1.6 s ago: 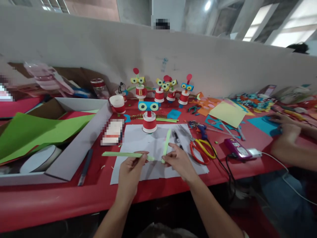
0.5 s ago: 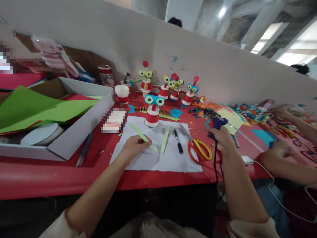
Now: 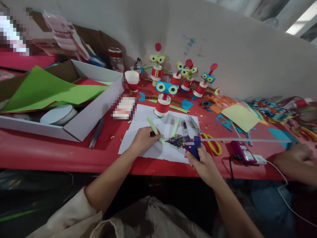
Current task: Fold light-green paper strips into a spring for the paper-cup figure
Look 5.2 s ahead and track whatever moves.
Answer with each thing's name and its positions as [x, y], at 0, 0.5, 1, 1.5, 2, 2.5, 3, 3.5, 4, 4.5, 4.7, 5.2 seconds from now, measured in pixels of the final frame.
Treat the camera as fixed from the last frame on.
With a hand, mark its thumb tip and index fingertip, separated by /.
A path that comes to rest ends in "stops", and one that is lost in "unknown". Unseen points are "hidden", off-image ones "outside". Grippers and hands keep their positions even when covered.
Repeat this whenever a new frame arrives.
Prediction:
light-green paper strip: [156, 130] [155, 130] [156, 131] [143, 124] [143, 122] [139, 123] [147, 134] stops
light-green paper strip: [175, 128] [175, 128] [175, 128] [175, 128] [175, 128] [190, 124] [191, 127] [182, 129] [180, 128] stops
blue hot glue gun: [190, 143] [185, 144] [185, 144] [214, 119] [210, 121] stops
left hand: [159, 136]/[160, 136] [159, 136]/[160, 136] [159, 136]/[161, 136] [154, 126]/[153, 127] [155, 125]/[153, 126] [154, 126]/[151, 125] [161, 136]/[159, 135] [162, 137]/[160, 137] [162, 138]/[159, 137] [163, 138]/[160, 137] [164, 139]/[160, 138] [166, 145]/[160, 139]
right hand: [186, 151]/[185, 149] [183, 152]/[182, 144] [184, 152]/[184, 146] [205, 122]/[210, 125] [187, 129]/[186, 133] [188, 134]/[187, 138] [178, 136]/[179, 140] [172, 137]/[172, 143] [170, 139]/[170, 143] stops

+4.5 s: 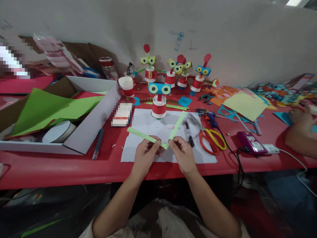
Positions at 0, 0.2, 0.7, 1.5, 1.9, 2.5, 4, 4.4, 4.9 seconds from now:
light-green paper strip: [147, 137] [147, 137] [147, 138] [144, 139] [146, 130] [145, 128] [142, 140] [184, 157] [156, 128]
light-green paper strip: [176, 128] [176, 128] [176, 128] [175, 125] [174, 126] [173, 124] [170, 124] [168, 126] [147, 179]
left hand: [162, 140]/[160, 140] [163, 141]/[160, 141] [166, 147]/[160, 142] [165, 145]/[160, 141] [161, 140]/[157, 134] [162, 138]/[157, 133] [160, 145]/[160, 145] [163, 148]/[160, 145] [156, 148]/[155, 146]
right hand: [170, 141]/[171, 145] [169, 141]/[170, 145] [170, 140]/[170, 145] [166, 145]/[167, 148] [162, 144]/[161, 147] [166, 140]/[164, 145] [162, 144]/[164, 148] [160, 150]/[164, 152] [158, 150]/[158, 153]

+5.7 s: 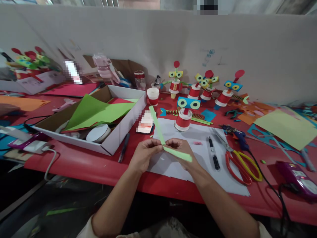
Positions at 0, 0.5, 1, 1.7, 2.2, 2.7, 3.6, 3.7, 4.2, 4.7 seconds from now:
light-green paper strip: [158, 126] [153, 127] [152, 135] [145, 148] [145, 154] [144, 157] [191, 167] [191, 169] [189, 153] [184, 142]
light-green paper strip: [178, 154] [183, 142] [183, 136] [179, 135] [178, 138] [173, 136] [169, 138] [168, 138] [163, 136] [157, 144]
left hand: [165, 146]/[161, 144] [165, 144]/[162, 144] [169, 148]/[169, 146] [169, 154]/[166, 154] [170, 160]/[164, 157] [168, 159]/[163, 155] [172, 160]/[167, 156] [172, 160]/[167, 157] [171, 157]/[167, 151] [172, 158]/[168, 157]
right hand: [161, 148]/[164, 147] [165, 148]/[164, 146] [169, 151]/[170, 152] [170, 155]/[172, 155] [172, 158]/[174, 153] [170, 159]/[170, 159] [170, 161]/[168, 159] [170, 161]/[168, 159] [170, 158]/[167, 154] [174, 156]/[174, 159]

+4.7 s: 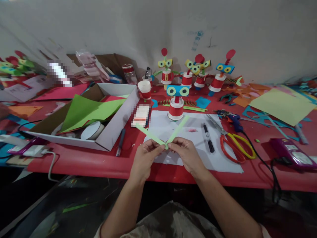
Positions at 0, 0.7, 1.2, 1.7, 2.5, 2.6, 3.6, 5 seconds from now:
light-green paper strip: [177, 130] [175, 125] [175, 123] [171, 122] [167, 125] [167, 125] [157, 131] [154, 142]
light-green paper strip: [151, 135] [146, 138] [147, 141] [159, 155] [147, 151] [147, 152] [181, 146] [186, 132]
left hand: [166, 146]/[163, 146] [165, 144]/[161, 146] [166, 145]/[163, 143] [167, 147]/[163, 144] [168, 148]/[164, 145] [168, 147]/[164, 146] [167, 144]/[161, 141] [177, 146]/[176, 149]
right hand: [168, 144]/[169, 146] [168, 142]/[169, 144] [168, 143]/[168, 144] [167, 145]/[168, 145] [167, 144]/[168, 144] [167, 144]/[168, 145] [166, 148]/[163, 145] [179, 135]/[177, 138]

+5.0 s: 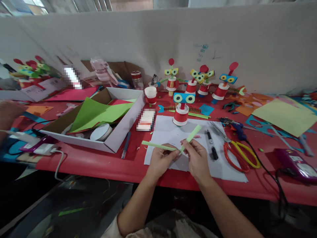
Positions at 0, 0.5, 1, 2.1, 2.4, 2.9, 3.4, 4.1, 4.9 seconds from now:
light-green paper strip: [160, 146] [153, 143] [155, 146] [154, 147] [153, 143] [155, 143] [162, 147] [191, 138] [188, 134]
light-green paper strip: [191, 138] [178, 128] [178, 128] [175, 129] [173, 128] [182, 130] [180, 129] [168, 129] [163, 135]
left hand: [182, 151]/[181, 154] [174, 144]/[173, 146] [175, 146]/[175, 148] [174, 145]/[174, 150] [172, 144]/[172, 148] [175, 145]/[174, 151] [174, 145]/[174, 144] [174, 145]/[171, 142] [173, 144]/[171, 146]
right hand: [184, 140]/[182, 143] [174, 148]/[173, 146] [177, 146]/[176, 148] [181, 143]/[182, 149] [181, 146]/[188, 150] [176, 146]/[177, 149] [177, 145]/[179, 147] [176, 145]/[175, 148] [176, 145]/[177, 149]

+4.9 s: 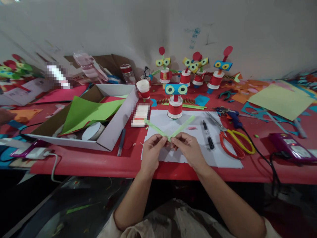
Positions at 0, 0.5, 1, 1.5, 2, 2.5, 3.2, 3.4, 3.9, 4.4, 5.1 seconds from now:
light-green paper strip: [183, 126] [181, 124] [173, 123] [175, 121] [176, 121] [174, 119] [165, 122] [165, 123] [156, 133] [152, 135] [154, 137]
light-green paper strip: [157, 130] [156, 132] [152, 131] [152, 137] [154, 135] [164, 143] [184, 135] [184, 134] [182, 130] [173, 123] [173, 123]
left hand: [168, 138]/[166, 140] [169, 138]/[167, 140] [167, 137]/[164, 134] [169, 137]/[168, 136] [170, 139]/[168, 137] [171, 140]/[169, 137] [170, 138]/[169, 134] [171, 139]/[170, 134] [172, 142]/[171, 141] [171, 138]/[169, 136] [171, 138]/[167, 136]
right hand: [170, 138]/[172, 142] [172, 137]/[172, 141] [180, 132]/[179, 131] [171, 139]/[170, 137] [172, 137]/[172, 138] [172, 138]/[174, 138] [171, 139]/[170, 137] [172, 138]/[170, 139] [174, 137]/[176, 140] [175, 136]/[174, 135] [172, 138]/[172, 139]

